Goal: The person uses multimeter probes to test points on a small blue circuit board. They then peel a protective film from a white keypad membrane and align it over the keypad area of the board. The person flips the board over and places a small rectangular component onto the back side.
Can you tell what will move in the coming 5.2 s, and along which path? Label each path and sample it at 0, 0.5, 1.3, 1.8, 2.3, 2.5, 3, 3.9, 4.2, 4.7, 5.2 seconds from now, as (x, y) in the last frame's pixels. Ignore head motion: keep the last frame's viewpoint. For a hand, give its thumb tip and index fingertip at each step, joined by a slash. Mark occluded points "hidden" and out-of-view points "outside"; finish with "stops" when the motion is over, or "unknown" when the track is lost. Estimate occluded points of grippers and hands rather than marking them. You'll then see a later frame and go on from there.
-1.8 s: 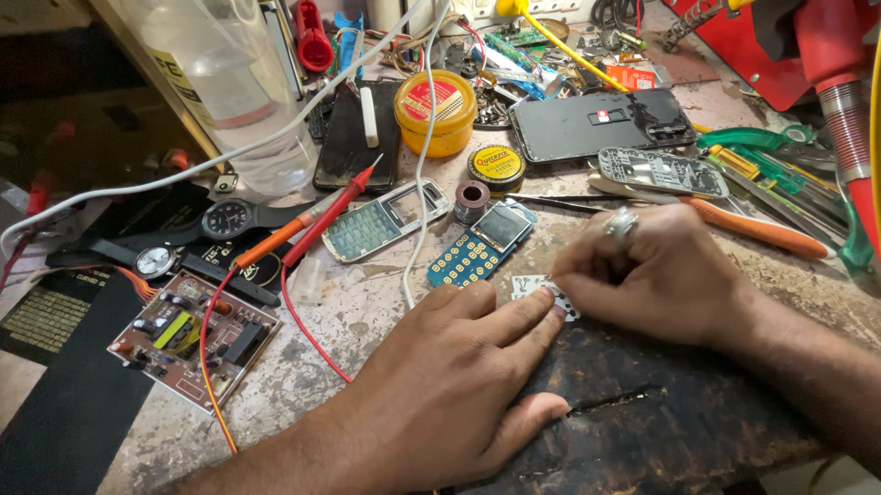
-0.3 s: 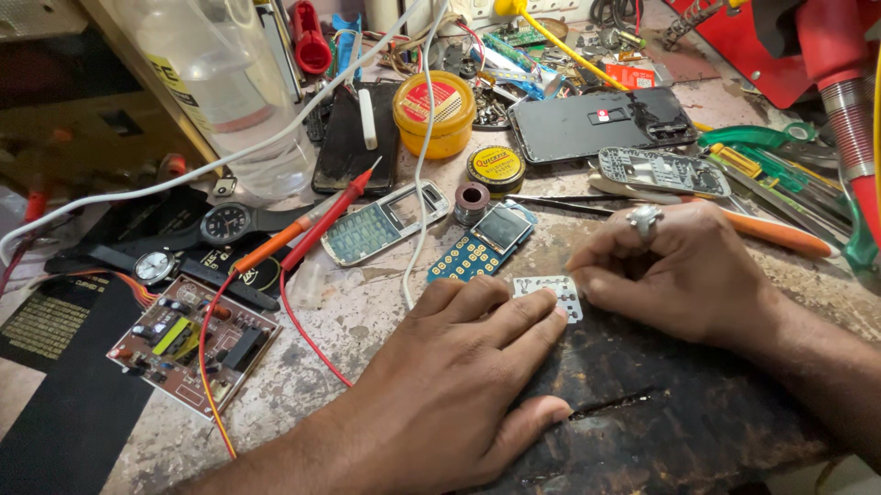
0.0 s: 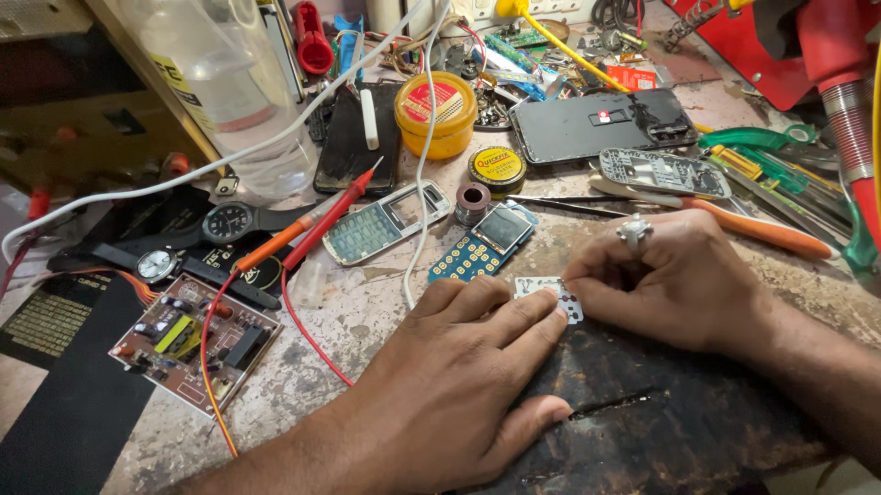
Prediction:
left hand: (560, 416)/(552, 316) (559, 416)/(554, 330) (558, 422)/(548, 328) (560, 419)/(553, 325) (559, 423)/(552, 328) (561, 423)/(554, 328) (561, 423)/(555, 330) (560, 418)/(561, 329) (560, 420)/(559, 330) (564, 419)/(559, 318) (560, 401)/(537, 277)
right hand: (577, 284)/(574, 276) (579, 287)/(575, 275) (583, 286)/(580, 274) (579, 284)/(574, 274) (574, 286)/(575, 272) (578, 286)/(573, 271) (577, 280)/(569, 270) (570, 275)/(562, 265) (571, 283)/(564, 272) (598, 289)/(589, 278) (594, 289)/(586, 280)

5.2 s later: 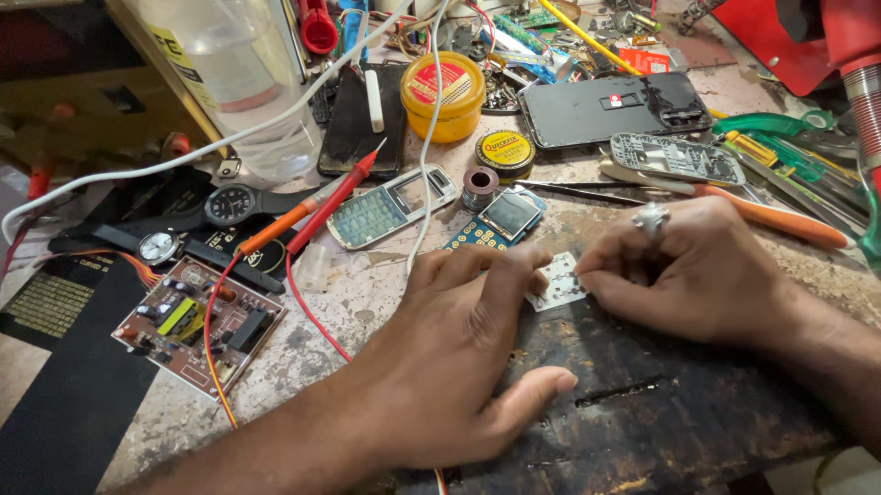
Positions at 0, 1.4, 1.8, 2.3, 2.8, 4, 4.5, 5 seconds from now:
left hand: (561, 385)/(540, 260) (507, 331)/(519, 200) (520, 355)/(534, 224) (520, 363)/(535, 236) (513, 351)/(531, 222) (556, 379)/(554, 288) (557, 380)/(555, 288) (580, 401)/(553, 288)
right hand: (598, 274)/(589, 266) (594, 274)/(591, 260) (582, 291)/(575, 277) (578, 292)/(574, 272) (594, 273)/(586, 259) (596, 288)/(594, 272) (590, 287)/(591, 269) (593, 284)/(601, 274)

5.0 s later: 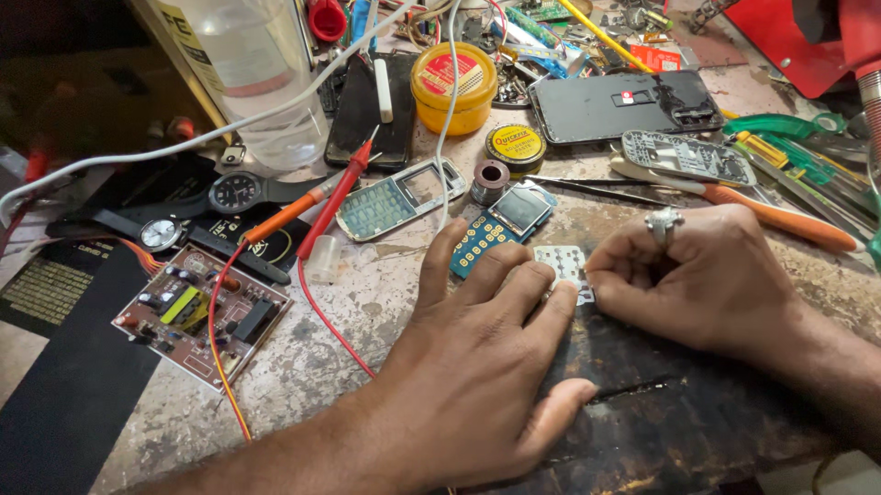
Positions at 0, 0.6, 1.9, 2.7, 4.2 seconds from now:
left hand: (586, 399)/(561, 285) (618, 431)/(557, 288) (618, 437)/(557, 280) (620, 450)/(551, 287) (622, 456)/(554, 286)
right hand: (598, 282)/(606, 273) (602, 284)/(599, 267) (594, 282)/(598, 268) (597, 276)/(598, 270) (597, 270)/(594, 257)

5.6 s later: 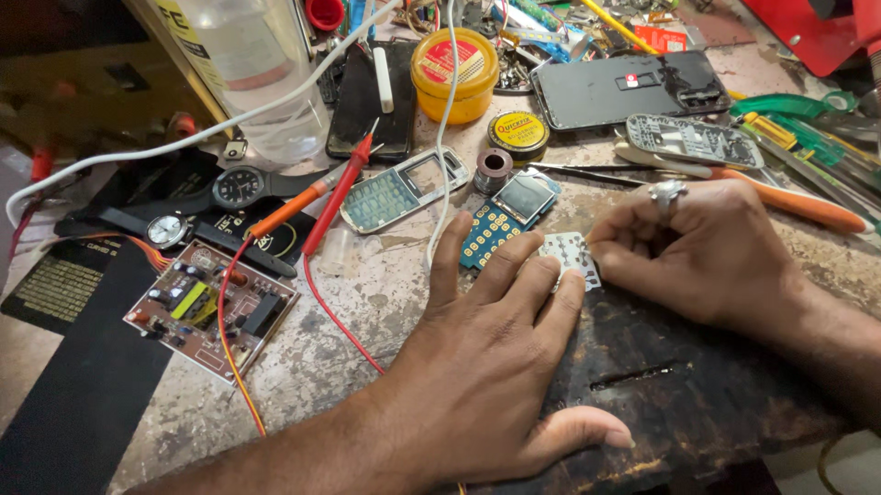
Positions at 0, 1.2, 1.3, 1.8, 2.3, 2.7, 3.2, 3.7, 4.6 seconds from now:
right hand: (602, 256)/(599, 245) (607, 246)/(601, 238) (609, 240)/(602, 230) (609, 248)/(605, 233) (598, 249)/(601, 234) (601, 250)/(600, 238) (600, 247)/(600, 231) (608, 239)/(604, 226) (598, 238)/(597, 223)

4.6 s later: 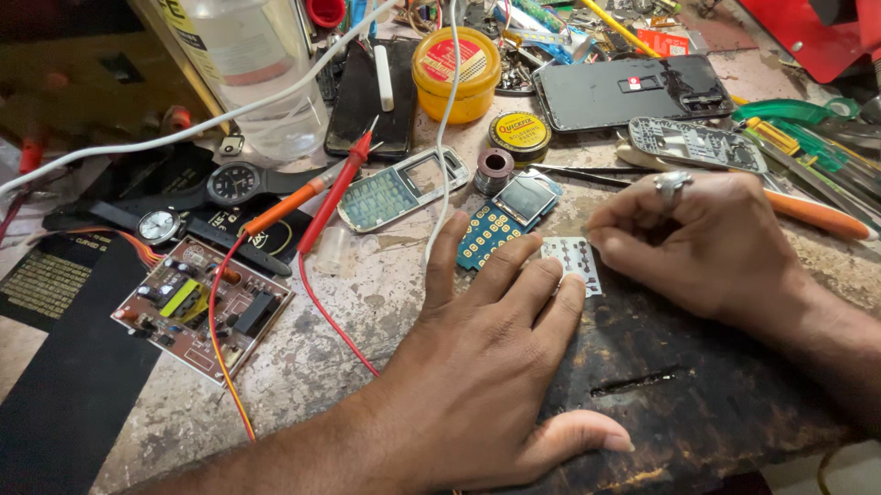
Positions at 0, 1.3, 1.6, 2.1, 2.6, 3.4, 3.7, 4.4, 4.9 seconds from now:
right hand: (599, 242)/(597, 227) (607, 247)/(604, 228) (601, 269)/(592, 255) (594, 268)/(591, 252) (591, 269)/(589, 252) (588, 269)/(588, 254) (592, 268)/(595, 255) (593, 267)/(594, 252) (607, 260)/(600, 249)

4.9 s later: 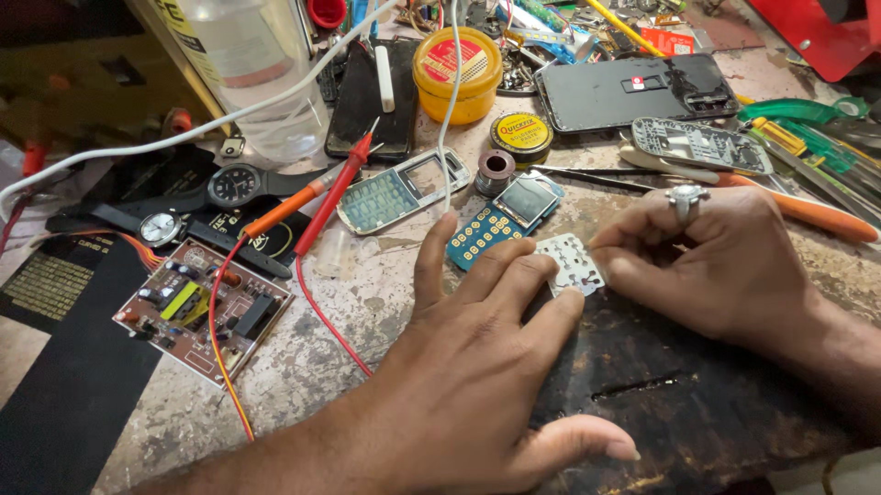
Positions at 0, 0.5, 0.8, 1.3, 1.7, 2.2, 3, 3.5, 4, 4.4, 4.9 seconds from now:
white keypad membrane: (569, 264) (568, 263) (568, 263) (573, 262) (572, 259) (571, 260) (577, 262) (568, 260) (576, 284) (585, 305) (585, 312)
small dark flat piece: hidden hidden hidden hidden (585, 266) hidden hidden (602, 268) (603, 249) (603, 233) (626, 196)
left hand: (625, 451)/(558, 285) (637, 476)/(554, 291) (637, 477)/(561, 287) (625, 457)/(561, 286) (632, 457)/(564, 275) (632, 460)/(566, 275) (626, 435)/(533, 190) (619, 421)/(565, 262) (612, 407)/(568, 243) (551, 311)/(594, 236) (557, 326)/(606, 228)
right hand: (609, 263)/(602, 251) (596, 269)/(595, 256) (596, 270)/(593, 253) (607, 266)/(607, 258) (609, 279)/(602, 261) (617, 277)/(609, 267) (626, 279)/(616, 271) (624, 275)/(621, 265) (623, 256)/(619, 225) (618, 248)/(614, 223) (635, 213)/(632, 193)

